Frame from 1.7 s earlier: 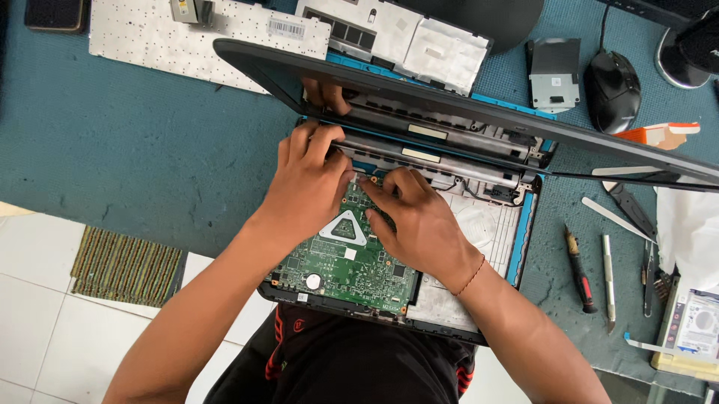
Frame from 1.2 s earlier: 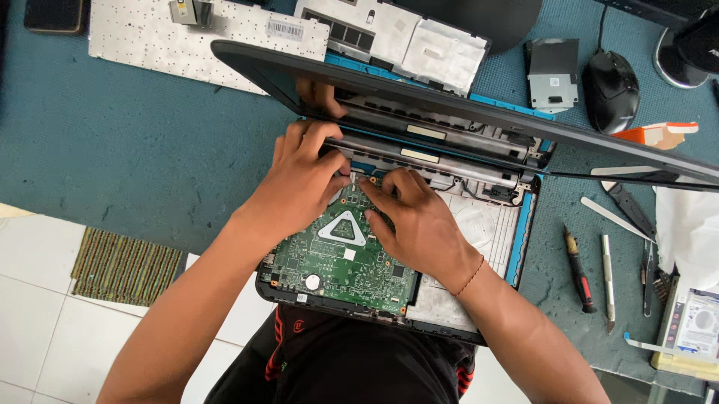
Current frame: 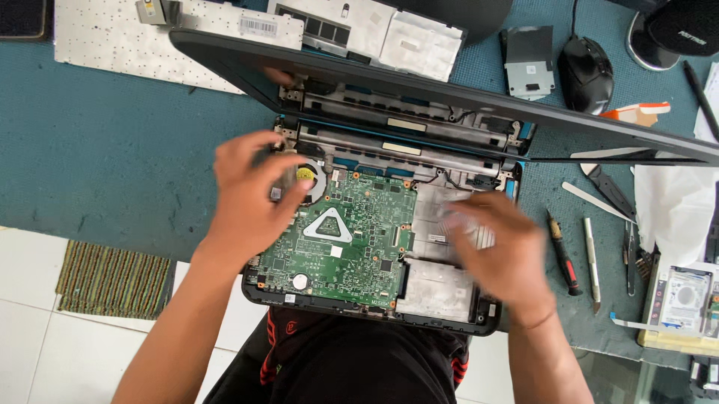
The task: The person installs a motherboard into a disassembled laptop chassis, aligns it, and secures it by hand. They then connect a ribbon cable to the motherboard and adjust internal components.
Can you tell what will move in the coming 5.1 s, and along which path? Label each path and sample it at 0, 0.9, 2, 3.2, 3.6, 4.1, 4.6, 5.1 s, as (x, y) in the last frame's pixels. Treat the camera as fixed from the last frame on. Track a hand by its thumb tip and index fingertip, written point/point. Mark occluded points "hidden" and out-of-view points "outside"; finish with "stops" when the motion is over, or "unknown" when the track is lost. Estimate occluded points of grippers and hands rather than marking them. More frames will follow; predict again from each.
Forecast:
left hand: (309, 180)/(304, 167) (283, 176)/(273, 156) stops
right hand: (456, 223)/(443, 205) (503, 197)/(508, 184) (497, 209)/(507, 183) (491, 206)/(493, 183) (493, 207)/(498, 181) (514, 191)/(528, 175) (526, 189)/(535, 168) (536, 187)/(547, 164)

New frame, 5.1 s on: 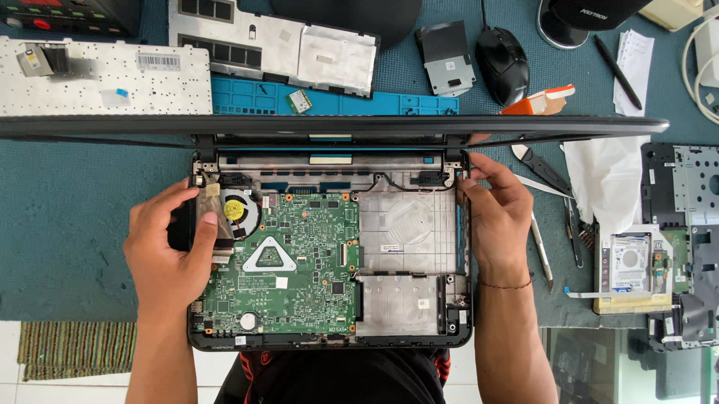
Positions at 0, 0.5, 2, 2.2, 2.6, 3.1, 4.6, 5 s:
right hand: (467, 182)/(473, 158) (467, 182)/(472, 159) (432, 191)/(418, 176) (433, 193)/(413, 179) (434, 196)/(405, 178) (421, 204)/(415, 182) (452, 196)/(439, 188) (453, 204)/(436, 188)

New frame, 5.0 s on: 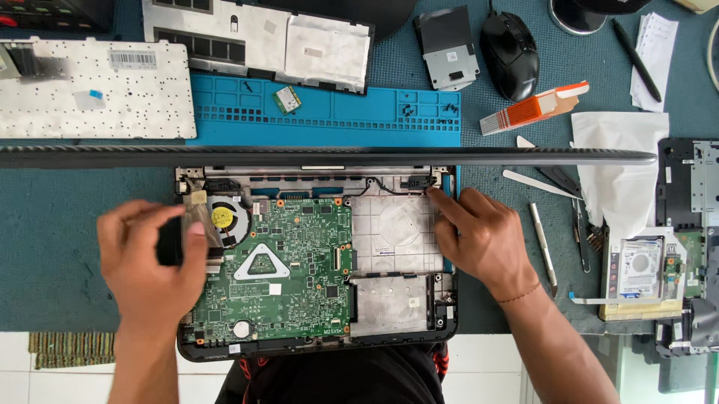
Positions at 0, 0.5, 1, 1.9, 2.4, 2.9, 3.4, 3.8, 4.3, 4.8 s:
left hand: (195, 225)/(185, 211) (382, 197)/(388, 204) (395, 195)/(400, 195) (390, 207)/(409, 188) (392, 208)/(410, 188) (385, 210)/(407, 187) (385, 220)/(413, 188) (384, 219)/(412, 186) (375, 218)/(399, 192) (378, 217)/(400, 191)
right hand: (450, 211)/(432, 194) (456, 207)/(443, 193) (458, 207)/(443, 191) (456, 206)/(443, 189) (454, 206)/(441, 188) (461, 190)/(463, 179) (438, 189)/(464, 195) (436, 187)/(462, 196) stops

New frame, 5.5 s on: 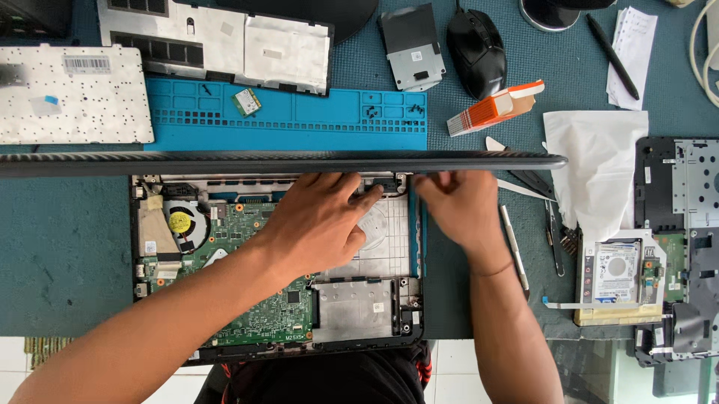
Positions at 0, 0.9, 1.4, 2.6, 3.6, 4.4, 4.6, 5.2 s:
left hand: (352, 225)/(374, 193) (348, 224)/(373, 191) (337, 222)/(363, 191) (332, 220)/(340, 197) (180, 262)/(118, 200) (182, 263)/(111, 201) (166, 253)/(104, 189) (134, 201)/(108, 184)
right hand: (423, 174)/(436, 196) (419, 178)/(439, 187) (425, 175)/(440, 188) (395, 189)/(427, 185) (389, 189)/(418, 160) (390, 190)/(418, 165) (407, 201)/(427, 176) (369, 207)/(404, 187)

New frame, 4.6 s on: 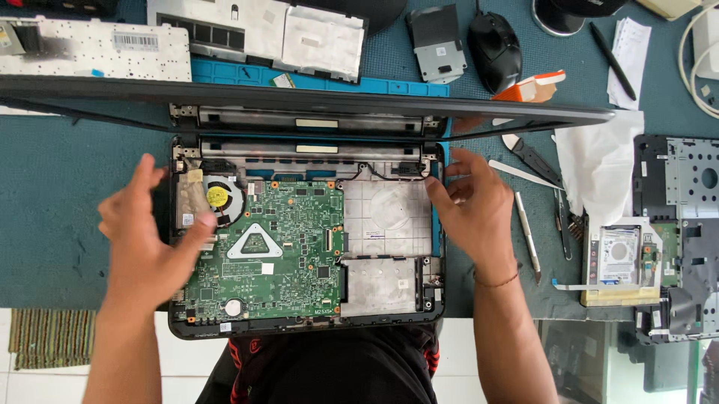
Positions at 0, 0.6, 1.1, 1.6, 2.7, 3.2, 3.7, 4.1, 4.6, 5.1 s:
open black laptop with exposed green motherboard: (309, 206) (296, 206) (278, 209) (304, 208) stops
red and black screwdriver: (515, 239) (515, 239) (515, 239) (515, 239) (419, 269) (392, 284) (370, 327) (342, 361) (352, 376) (327, 373)
left hand: (208, 220)/(147, 158) (175, 172)/(149, 155) (139, 180)/(105, 177) (172, 175)/(141, 169) (384, 286)/(383, 246) (364, 278)/(370, 267) (342, 331)/(346, 325) (297, 367)/(313, 359) (324, 387)/(322, 383) (296, 362)/(300, 357)
right hand: (432, 181)/(452, 158) (399, 185)/(429, 169) (377, 191)/(413, 162) (409, 186)/(435, 170) (410, 262)/(418, 266) (371, 277)/(379, 274) (357, 326)/(361, 317) (335, 368)/(339, 354) (343, 383)/(343, 371) (316, 376)/(317, 359)

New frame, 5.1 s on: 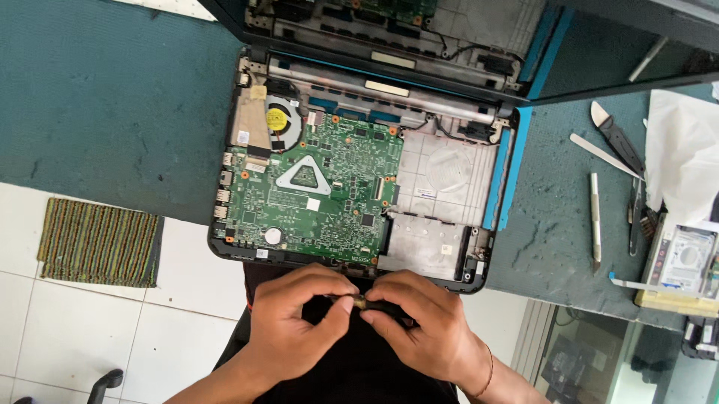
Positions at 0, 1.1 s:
red and black screwdriver: (384, 307) (378, 328)
left hand: (349, 294)/(353, 291) (323, 326)/(326, 328)
right hand: (366, 312)/(369, 297) (368, 333)/(370, 319)

